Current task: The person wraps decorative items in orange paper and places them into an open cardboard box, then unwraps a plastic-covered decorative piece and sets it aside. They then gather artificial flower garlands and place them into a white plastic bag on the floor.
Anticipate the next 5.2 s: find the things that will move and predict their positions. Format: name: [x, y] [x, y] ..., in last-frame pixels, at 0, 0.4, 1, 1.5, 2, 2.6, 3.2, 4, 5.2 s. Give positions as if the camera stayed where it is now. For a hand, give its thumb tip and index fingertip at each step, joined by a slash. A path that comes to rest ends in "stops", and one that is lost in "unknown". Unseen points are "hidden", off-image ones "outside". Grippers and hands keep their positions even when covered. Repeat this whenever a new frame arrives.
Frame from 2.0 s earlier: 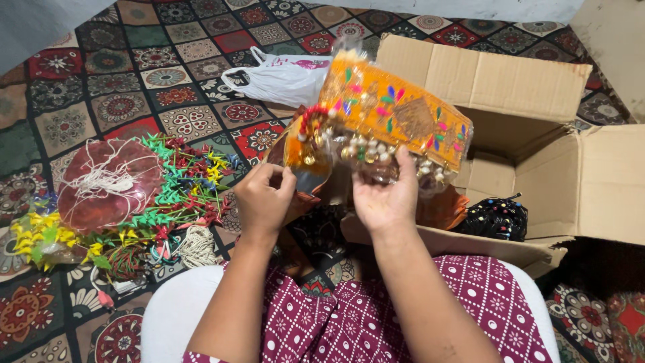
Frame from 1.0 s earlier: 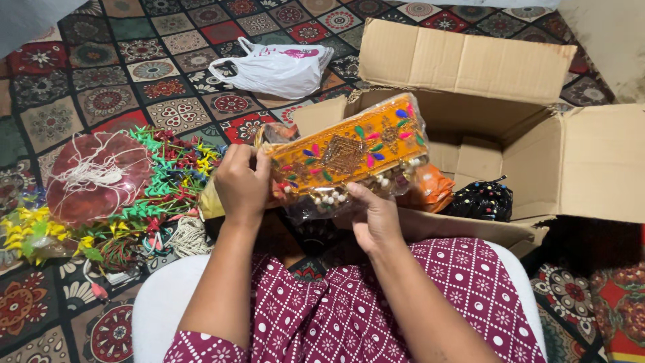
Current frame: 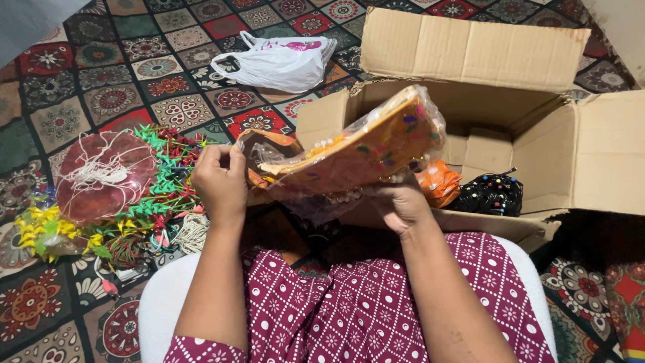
orange embroidered decoration in clear plastic: [358, 156] [366, 144] [378, 144] [377, 152] [352, 144] [366, 130] [326, 161] [333, 158] [299, 158]
yellow and maroon plastic pouch: [264, 156] [239, 161] [247, 157] [243, 166] [217, 169] [246, 144] [226, 152] [214, 155] [200, 161]
left hand: [239, 146]/[236, 154] [281, 163]/[275, 166] [303, 177]/[299, 176] [320, 187]/[316, 189] [295, 173]/[290, 173] [308, 168]/[295, 161] [243, 156]/[214, 153] [272, 163]/[265, 167] [251, 154]/[248, 166]
right hand: [369, 190]/[376, 153] [371, 173]/[378, 158] [376, 166]/[380, 161] [368, 171]/[375, 166] [334, 179]/[343, 166] [346, 177]/[364, 156] [328, 195]/[336, 171] [336, 191]/[350, 169] [320, 207]/[309, 192]

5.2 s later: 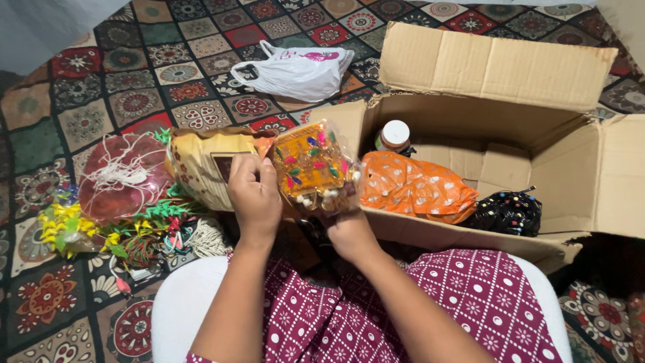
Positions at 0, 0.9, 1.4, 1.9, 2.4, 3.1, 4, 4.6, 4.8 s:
orange embroidered decoration in clear plastic: [312, 166] [322, 150] [290, 138] [259, 152] [273, 157] [286, 164] hidden hidden hidden
yellow and maroon plastic pouch: [217, 166] [276, 193] [290, 200] [275, 198] [280, 200] [289, 204] [315, 159] [340, 158] [364, 156]
left hand: [267, 161]/[263, 173] [275, 157]/[275, 174] [249, 153]/[256, 168] [222, 154]/[231, 164] [239, 151]/[245, 167] [263, 157]/[259, 174] [246, 159]/[214, 154] [273, 180]/[277, 162] [299, 179]/[298, 158]
right hand: [331, 216]/[321, 201] [348, 190]/[347, 171] [324, 168]/[346, 112] [304, 198]/[284, 151] [318, 203]/[296, 184] [301, 214]/[281, 172] [377, 160]/[379, 150] [430, 143]/[431, 130] [448, 137]/[458, 123]

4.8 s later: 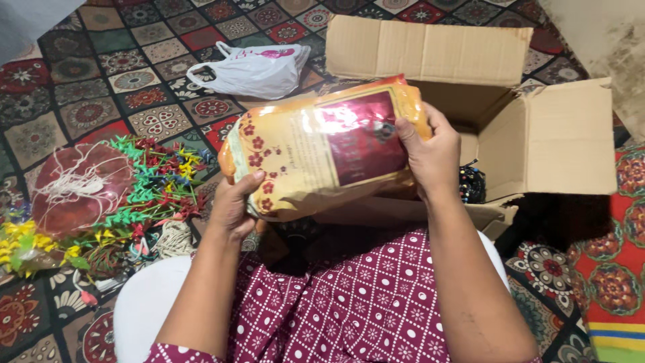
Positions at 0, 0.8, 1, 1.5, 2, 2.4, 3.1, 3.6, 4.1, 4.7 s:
yellow and maroon plastic pouch: [322, 146] [424, 128] [422, 132] [418, 145] [425, 141] [423, 146] [423, 144] [425, 143] [429, 137] [429, 137]
orange dotted bundle: [367, 171] [367, 171] [367, 171] [367, 171] [367, 171] [377, 174] [380, 177] [368, 185] [377, 184] [376, 154]
left hand: [262, 174]/[261, 155] [365, 126]/[362, 129] [366, 132]/[354, 122] [372, 144]/[350, 130] [380, 152]/[343, 137] [382, 187]/[346, 147] [372, 189]/[345, 158] [372, 195]/[340, 175] [350, 185]/[335, 172] [265, 173]/[254, 158]
right hand: [398, 121]/[406, 107] [474, 121]/[490, 115] [449, 146]/[487, 101] [446, 172]/[460, 135] [399, 180]/[393, 150] [398, 171]/[401, 146] [390, 173]/[403, 147] [373, 177]/[394, 151] [392, 170]/[401, 155] [339, 194]/[351, 171]

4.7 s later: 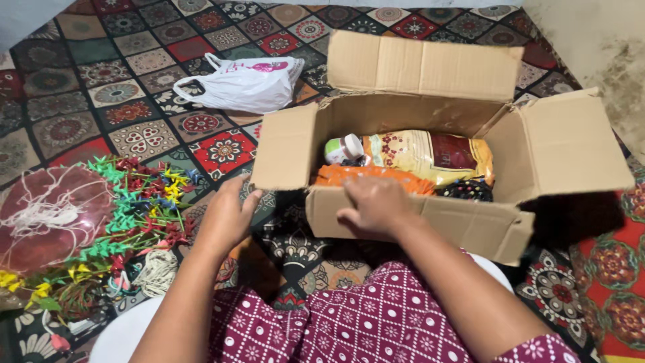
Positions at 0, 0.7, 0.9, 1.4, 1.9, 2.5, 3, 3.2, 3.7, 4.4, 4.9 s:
multicolored flower garland hanging with red disc: [81, 224] [81, 224] [87, 226] [103, 230] [110, 228] [175, 180] [208, 174] [212, 183] [205, 185] [202, 163] [225, 130]
left hand: [258, 194]/[246, 177] [206, 190]/[184, 181] [165, 198]/[140, 196] [99, 222]/[100, 211] [95, 223]/[94, 225] [185, 186]/[160, 174] [208, 182]/[156, 159] [194, 175]/[160, 157] [202, 182]/[174, 153] [217, 177]/[145, 151] [213, 147]/[115, 102]
right hand: [337, 215]/[349, 190] [295, 195]/[304, 177] [247, 196]/[249, 177] [169, 211]/[167, 212] [128, 206]/[137, 213] [226, 143]/[222, 143] [272, 134]/[263, 132] [269, 155]/[267, 160] [236, 163]/[232, 140] [244, 90]/[243, 103] [254, 12]/[250, 25]

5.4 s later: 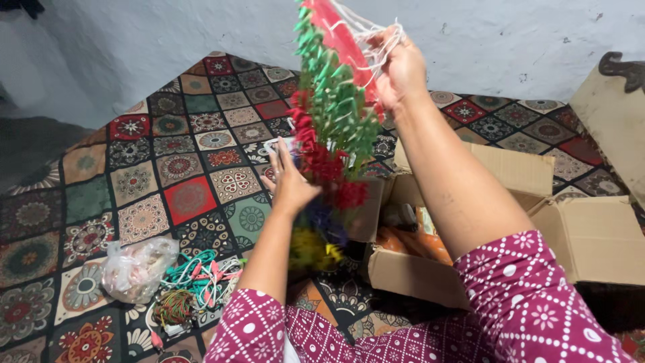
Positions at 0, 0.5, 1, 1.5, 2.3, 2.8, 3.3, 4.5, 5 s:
multicolored flower garland hanging with red disc: [331, 136] [330, 172] [307, 201] [310, 206] [283, 148] [275, 143] [284, 134] [306, 156] [278, 173]
left hand: [331, 187]/[275, 137] [322, 211]/[319, 179] [285, 194]/[267, 141] [271, 169]/[275, 159] [229, 87]/[225, 67] [226, 80]/[218, 61] [236, 80]/[231, 65] [264, 102]/[262, 88] [204, 121]/[216, 119]
right hand: [387, 30]/[376, 37] [355, 62]/[350, 66] [310, 116]/[311, 114] [296, 131]/[295, 114] [295, 132]/[302, 103] [326, 110]/[327, 119] [333, 97]/[306, 99] [304, 147]/[279, 149] [308, 167]/[276, 173]

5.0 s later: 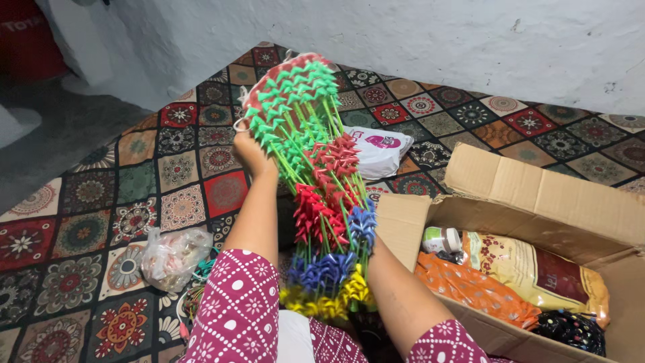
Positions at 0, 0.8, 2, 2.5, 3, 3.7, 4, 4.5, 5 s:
multicolored flower garland hanging with red disc: [314, 176] [327, 160] [286, 148] [269, 159] [280, 176] [283, 218] [277, 222] [279, 220] [285, 216]
left hand: [246, 118]/[258, 116] [273, 96]/[284, 92] [279, 94]/[291, 89] [260, 109]/[272, 101] [257, 116]/[269, 104] [236, 198]/[246, 186] [238, 208]/[247, 194] [239, 219]/[252, 204] [250, 211]/[259, 196]
right hand: [346, 174]/[313, 176] [373, 149]/[345, 154] [348, 173]/[302, 183] [324, 226]/[296, 208] [323, 224]/[299, 216] [310, 214]/[309, 207] [304, 232]/[309, 209] [360, 185]/[362, 179] [377, 185]/[378, 176]

